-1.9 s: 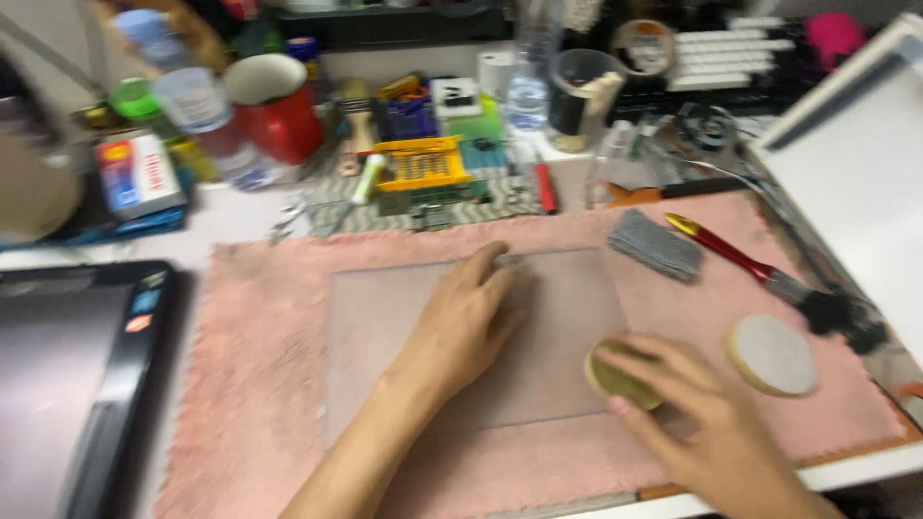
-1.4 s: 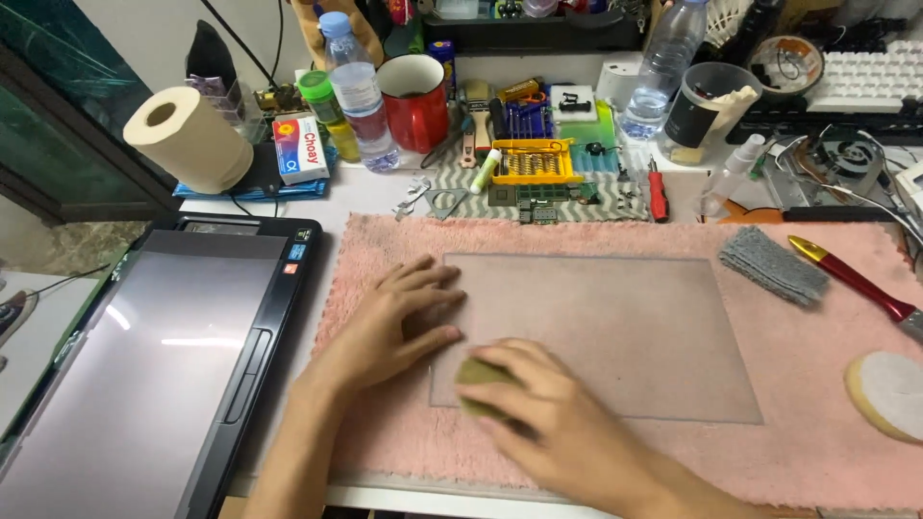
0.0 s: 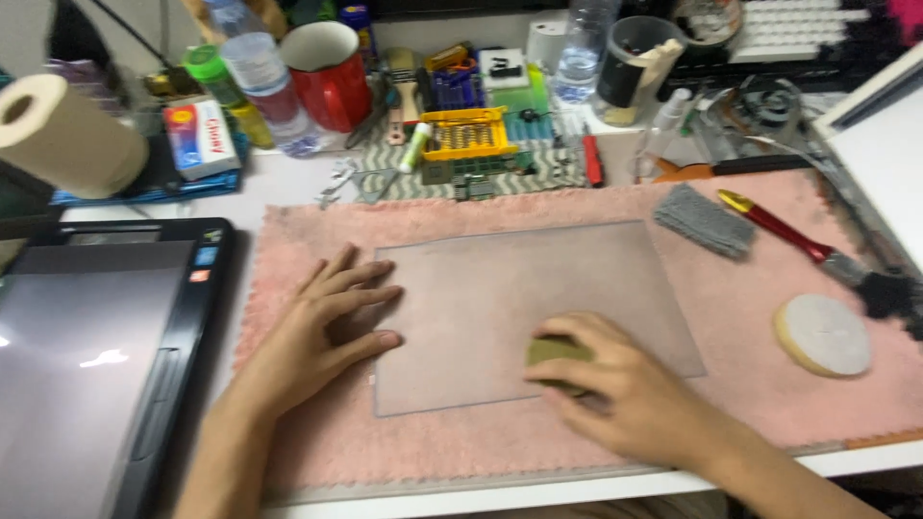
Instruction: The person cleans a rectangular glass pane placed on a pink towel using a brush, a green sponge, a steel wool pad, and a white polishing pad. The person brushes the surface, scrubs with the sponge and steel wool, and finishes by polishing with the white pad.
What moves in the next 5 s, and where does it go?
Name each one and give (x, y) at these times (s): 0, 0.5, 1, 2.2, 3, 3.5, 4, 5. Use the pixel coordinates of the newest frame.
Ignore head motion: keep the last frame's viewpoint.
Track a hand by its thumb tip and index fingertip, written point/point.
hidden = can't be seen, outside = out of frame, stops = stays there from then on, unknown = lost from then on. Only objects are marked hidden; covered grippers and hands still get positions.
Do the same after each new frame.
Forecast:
round olive-green sponge pad: (560, 365) (642, 326) (399, 360) (391, 342) (536, 309) (483, 314) (620, 283) (662, 261)
left hand: (396, 345)/(403, 293) (395, 360)/(399, 287) (403, 416)/(371, 270) (412, 404)/(370, 262) (408, 376)/(376, 257) (414, 390)/(384, 261) (413, 392)/(394, 334) (406, 389)/(394, 330)
right hand: (549, 396)/(525, 381) (632, 355)/(602, 325) (402, 391)/(366, 377) (383, 378)/(359, 362) (522, 333)/(498, 317) (480, 336)/(448, 317) (606, 309)/(584, 281) (649, 281)/(624, 265)

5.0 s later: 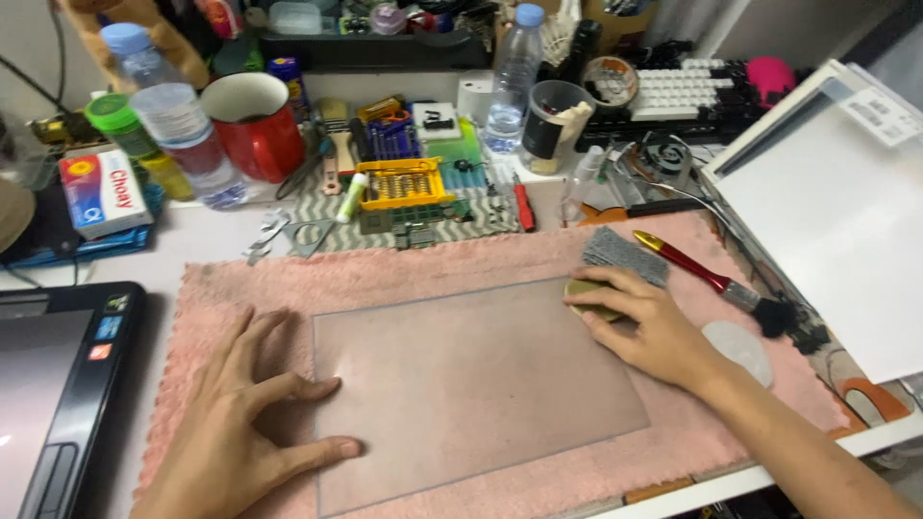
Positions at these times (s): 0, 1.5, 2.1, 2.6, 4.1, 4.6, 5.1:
round olive-green sponge pad: (593, 298) (325, 344) (326, 358) (330, 382) (402, 492) (431, 396) (456, 304)
left hand: (350, 454)/(334, 390) (353, 416)/(282, 298) (356, 419)/(305, 280) (357, 419)/(341, 324) (345, 380)/(347, 320) (393, 346)/(391, 310) (429, 337)/(425, 306)
right hand: (583, 318)/(560, 304) (327, 361)/(295, 336) (340, 373)/(307, 347) (352, 390)/(322, 372) (459, 507)/(383, 493) (477, 408)/(410, 392) (498, 327)/(440, 295)

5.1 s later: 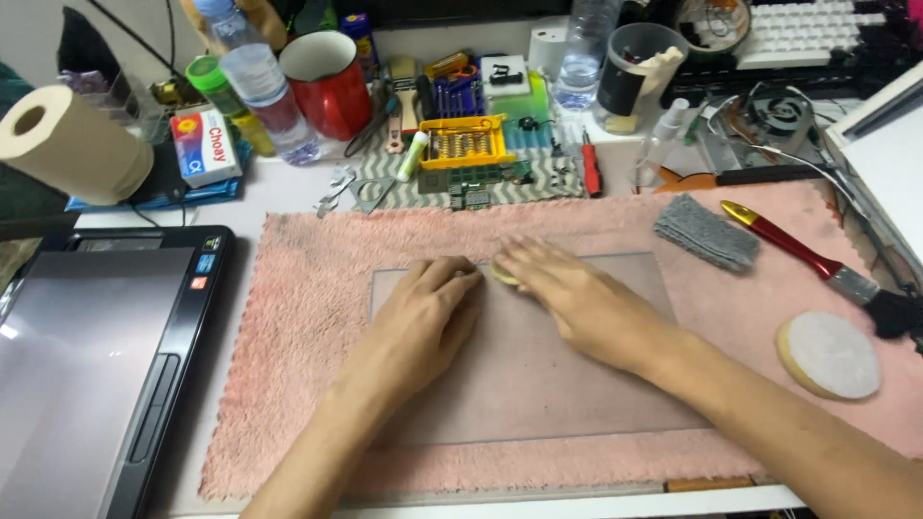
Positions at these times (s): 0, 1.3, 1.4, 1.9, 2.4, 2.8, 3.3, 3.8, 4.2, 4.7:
round olive-green sponge pad: (509, 271) (606, 280) (601, 273) (662, 326) (707, 467) (652, 331) (407, 279) (403, 282) (426, 279) (572, 273)
left hand: (478, 302)/(478, 271) (534, 316)/(546, 273) (566, 333)/(562, 289) (569, 347)/(565, 302) (574, 340)/(568, 294) (521, 310)/(516, 301) (398, 343)/(387, 318) (397, 345)/(391, 327) (393, 345)/(392, 324) (392, 351)/(394, 328)
right hand: (552, 298)/(493, 261) (654, 318)/(589, 280) (655, 306)/(586, 265) (704, 363)/(645, 325) (741, 505)/(690, 450) (677, 337)/(647, 283) (412, 316)/(400, 245) (398, 313)/(377, 298) (428, 312)/(408, 297) (577, 308)/(550, 293)

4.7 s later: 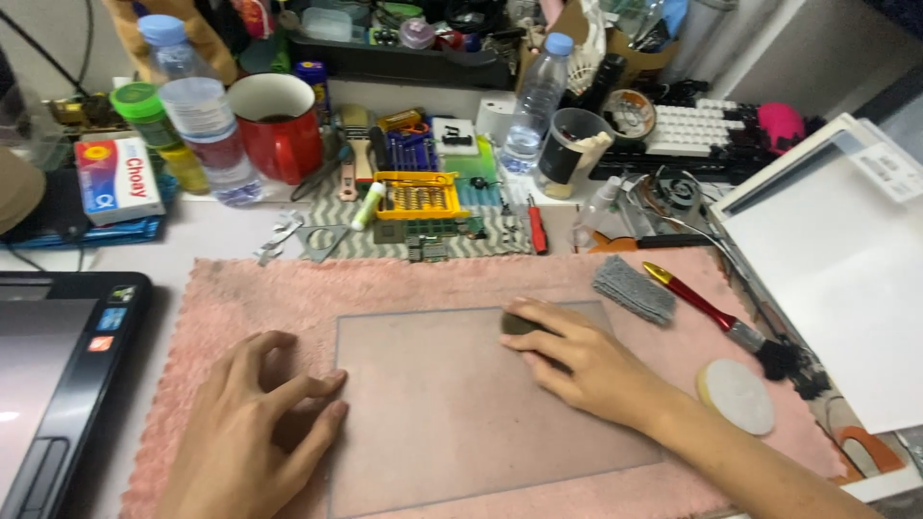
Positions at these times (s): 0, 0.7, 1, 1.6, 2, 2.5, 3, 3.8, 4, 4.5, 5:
round olive-green sponge pad: (525, 326) (485, 366) (355, 391) (474, 361) (615, 340) (347, 422) (515, 384) (346, 457) (429, 442) (564, 405) (437, 465)
left hand: (338, 414)/(340, 387) (388, 462)/(356, 319) (370, 445)/(336, 308) (371, 458)/(323, 303) (371, 456)/(345, 320) (351, 508)/(326, 328) (348, 492)/(315, 326) (335, 400)/(345, 371) (339, 403)/(345, 373) (351, 416)/(351, 378) (343, 423)/(345, 374)
right hand: (529, 360)/(504, 345) (480, 400)/(457, 365) (353, 434)/(320, 417) (471, 391)/(440, 369) (602, 363)/(578, 333) (347, 454)/(311, 429) (514, 418)/(483, 397) (347, 509)/(310, 486) (431, 482)/(405, 466) (555, 442)/(529, 410) (438, 514)/(414, 485)

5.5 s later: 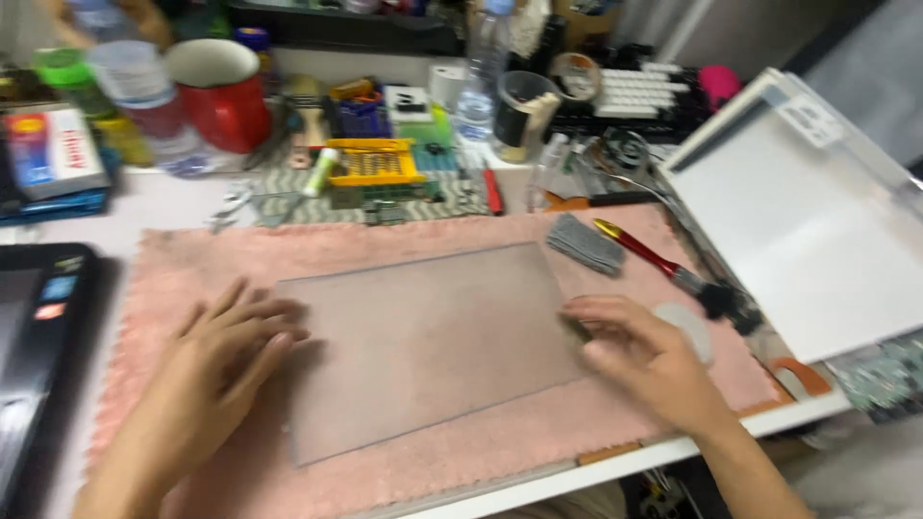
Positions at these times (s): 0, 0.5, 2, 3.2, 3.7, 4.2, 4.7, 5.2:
round olive-green sponge pad: (578, 329) (349, 274) (294, 388) hidden hidden hidden hidden hidden
left hand: (290, 346)/(309, 334) (308, 379)/(269, 327) (282, 335)/(310, 297) (314, 352)/(311, 298) (377, 366)/(364, 310) (378, 363)/(374, 329) (400, 366)/(388, 320) (445, 355)/(445, 327)
right hand: (589, 345)/(569, 315) (359, 284)/(328, 255) (380, 429)/(285, 403) (435, 518)/(371, 478) (448, 341)/(374, 301) (518, 368)/(445, 334) (510, 434)/(434, 388) (500, 283)/(461, 247)

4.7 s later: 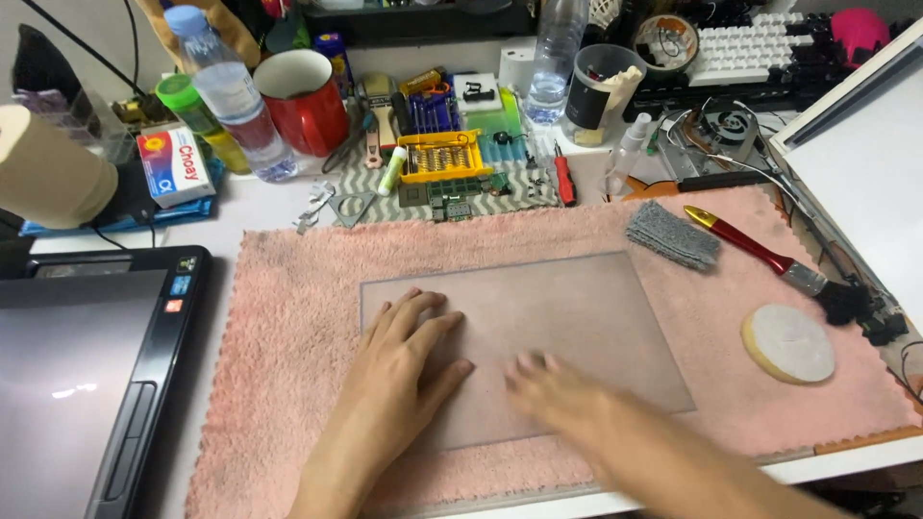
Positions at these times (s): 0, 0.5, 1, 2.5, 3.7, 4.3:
grey steel wool pad: (672, 236) (672, 236) (672, 236) (672, 236) (670, 236) (505, 288)
left hand: (468, 364)/(457, 318) (513, 358)/(514, 328) (505, 333)/(500, 290) (557, 330)/(549, 283) (370, 341)/(361, 324) (378, 346)/(353, 308)
right hand: (582, 440)/(502, 387) (573, 282)/(531, 244) (577, 378)/(527, 344) (644, 320)/(591, 277) (664, 263)/(671, 226) (495, 292)/(488, 265)

